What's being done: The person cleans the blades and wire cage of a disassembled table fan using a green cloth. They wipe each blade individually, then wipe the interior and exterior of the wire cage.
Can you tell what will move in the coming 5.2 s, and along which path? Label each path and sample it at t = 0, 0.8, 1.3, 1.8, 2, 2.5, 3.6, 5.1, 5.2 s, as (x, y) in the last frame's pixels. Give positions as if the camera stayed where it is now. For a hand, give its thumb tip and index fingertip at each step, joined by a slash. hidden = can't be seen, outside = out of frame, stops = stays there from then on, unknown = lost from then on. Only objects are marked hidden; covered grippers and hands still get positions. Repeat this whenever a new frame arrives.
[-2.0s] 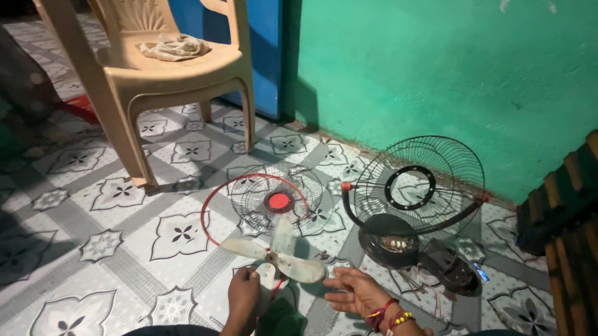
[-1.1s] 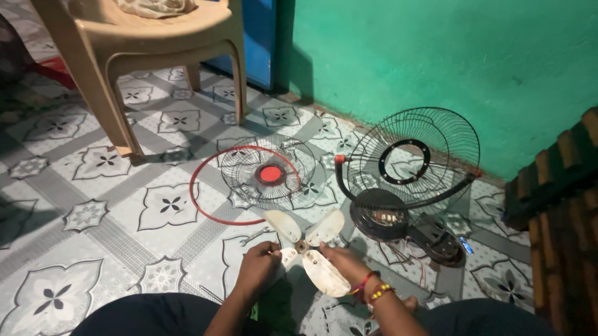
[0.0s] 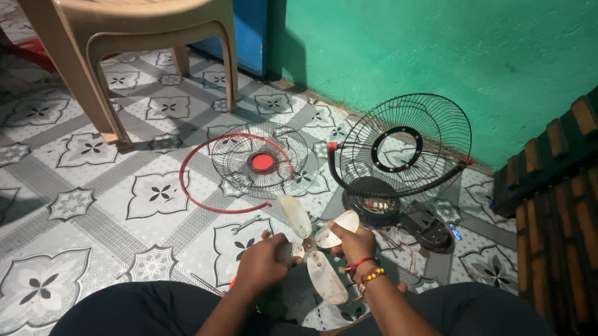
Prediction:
white four-blade fan propeller: (309, 245) (304, 237) (298, 236) (299, 236) (298, 234) (289, 229) (300, 248) (186, 223) (187, 224)
left hand: (301, 264)/(285, 248) (287, 259)/(284, 242) (279, 244)/(275, 239) (279, 240)/(277, 242) (276, 239)/(273, 242) (270, 234)/(267, 236) (284, 248)/(282, 255) (198, 239)/(189, 237) (196, 237)/(187, 235)
right hand: (331, 224)/(335, 230) (312, 245)/(315, 258) (315, 238)/(309, 257) (313, 241)/(307, 256) (316, 235)/(299, 255) (314, 247)/(306, 251) (315, 241)/(314, 247) (314, 249)/(317, 241) (307, 253)/(312, 242)

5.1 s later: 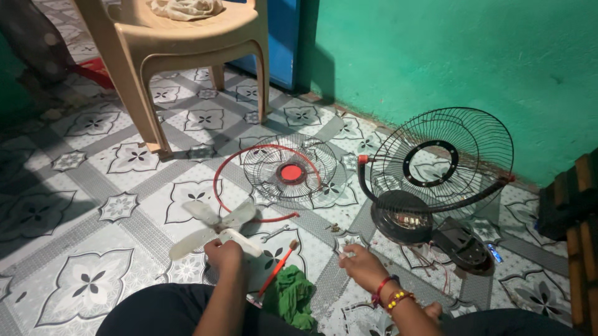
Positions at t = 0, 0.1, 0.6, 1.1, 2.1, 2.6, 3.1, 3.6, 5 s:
green cloth: (291, 297) (291, 297) (291, 297) (291, 297) (291, 297) (293, 283) (322, 266) (317, 270) (322, 287)
left hand: (230, 244)/(222, 241) (229, 243)/(220, 240) (225, 229)/(209, 239) (323, 306)/(324, 298) outside/(329, 335) (323, 287)/(315, 278) (309, 277)/(314, 253) (312, 277)/(319, 257) (331, 296)/(326, 276)
right hand: (342, 261)/(345, 253) (335, 265)/(340, 254) (334, 278)/(337, 264) (349, 261)/(351, 246) (338, 286)/(341, 263) (382, 244)/(382, 229) (469, 203)/(466, 211) (447, 211)/(443, 217) (434, 208)/(428, 202)

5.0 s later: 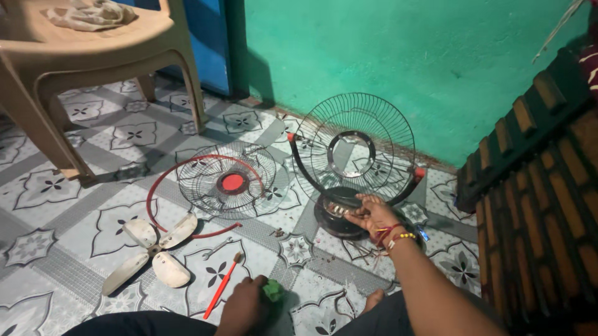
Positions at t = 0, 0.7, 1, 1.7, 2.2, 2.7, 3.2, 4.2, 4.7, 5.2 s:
green cloth: (272, 292) (240, 295) (240, 295) (240, 295) (240, 295) (240, 295) (240, 295) (240, 295) (244, 302) (199, 253)
black wire fan cage with base: (351, 160) (353, 158) (355, 157) (353, 155) (339, 162) (307, 201) (314, 214) (324, 228) (331, 234) (331, 235)
left hand: (271, 302)/(266, 283) (355, 276)/(344, 248) (345, 256)/(327, 230) (293, 230)/(267, 213) (279, 231)/(257, 216) (274, 250)/(272, 244) (274, 265)/(271, 261) (319, 303)/(316, 303) (266, 313)/(268, 295) (212, 256)/(189, 248)
right hand: (363, 201)/(358, 197) (360, 202)/(357, 198) (360, 202)/(357, 197) (356, 200)/(354, 195) (350, 210)/(347, 203) (307, 280)/(313, 262) (309, 304)/(296, 274) (339, 240)/(319, 233) (338, 249)/(312, 244) (320, 266)/(310, 278)

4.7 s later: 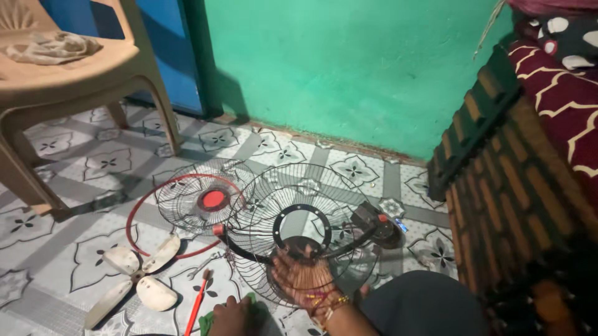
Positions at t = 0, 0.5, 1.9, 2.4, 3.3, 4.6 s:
green cloth: (229, 315) (177, 272) (329, 182) (303, 230) (312, 228) (312, 228)
black wire fan cage with base: (302, 235) (297, 235) (286, 227) (287, 225) (288, 225) (282, 224)
left hand: (249, 321)/(249, 303) (186, 272)/(163, 267) (336, 189)/(335, 179) (311, 186)/(303, 184) (310, 200)/(308, 194) (294, 199)/(302, 198)
right hand: (309, 249)/(286, 247) (288, 265)/(281, 278) (345, 171)/(329, 179) (346, 162)/(326, 183) (335, 171)/(322, 179) (332, 164)/(315, 174)

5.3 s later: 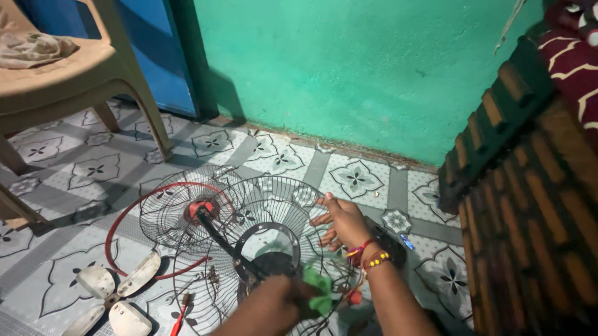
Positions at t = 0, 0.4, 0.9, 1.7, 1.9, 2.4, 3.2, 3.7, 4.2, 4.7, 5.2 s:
green cloth: (316, 289) (321, 251) (302, 297) (253, 287) (273, 300) (282, 272) (262, 210) (248, 191) (287, 207) (225, 237) (244, 209)
left hand: (299, 299)/(314, 286) (315, 279)/(328, 242) (277, 294)/(289, 265) (244, 301)/(257, 288) (271, 332)/(310, 311) (278, 302)/(279, 257) (264, 233)/(275, 209) (245, 207)/(239, 190) (291, 237)/(304, 227) (213, 262)/(212, 254) (242, 232)/(254, 200)
right hand: (330, 194)/(318, 203) (320, 212)/(313, 204) (322, 209)/(315, 201) (317, 213)/(309, 202) (316, 214)/(307, 203) (315, 210)/(308, 206) (318, 214)/(308, 204) (313, 210)/(308, 193) (317, 198)/(313, 195) (312, 214)/(306, 196) (313, 215)/(305, 197)

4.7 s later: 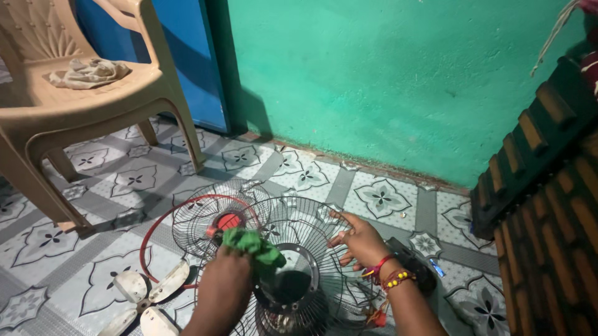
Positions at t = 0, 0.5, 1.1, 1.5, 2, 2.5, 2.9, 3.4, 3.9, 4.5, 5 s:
green cloth: (256, 250) (275, 224) (301, 234) (326, 234) (272, 252) (247, 269) (210, 249) (248, 277) (242, 292) (259, 309) (267, 333)
black wire fan cage with base: (287, 276) (287, 276) (288, 276) (287, 273) (284, 277) (284, 292) (283, 296) (281, 296) (280, 296) stops
left hand: (245, 274)/(243, 266) (272, 246)/(284, 216) (295, 258)/(290, 219) (317, 246)/(331, 232) (247, 263)/(249, 250) (222, 267)/(231, 245) (164, 231)/(168, 209) (240, 309)/(250, 272) (221, 313)/(231, 294) (236, 325)/(243, 307) outside
right hand: (340, 232)/(334, 214) (341, 233)/(333, 214) (342, 234)/(334, 216) (350, 238)/(338, 213) (337, 235)/(330, 215) (329, 242)/(318, 225) (328, 242)/(327, 204) (269, 332)/(274, 249) outside/(275, 248) (289, 335)/(272, 250) outside/(275, 251)

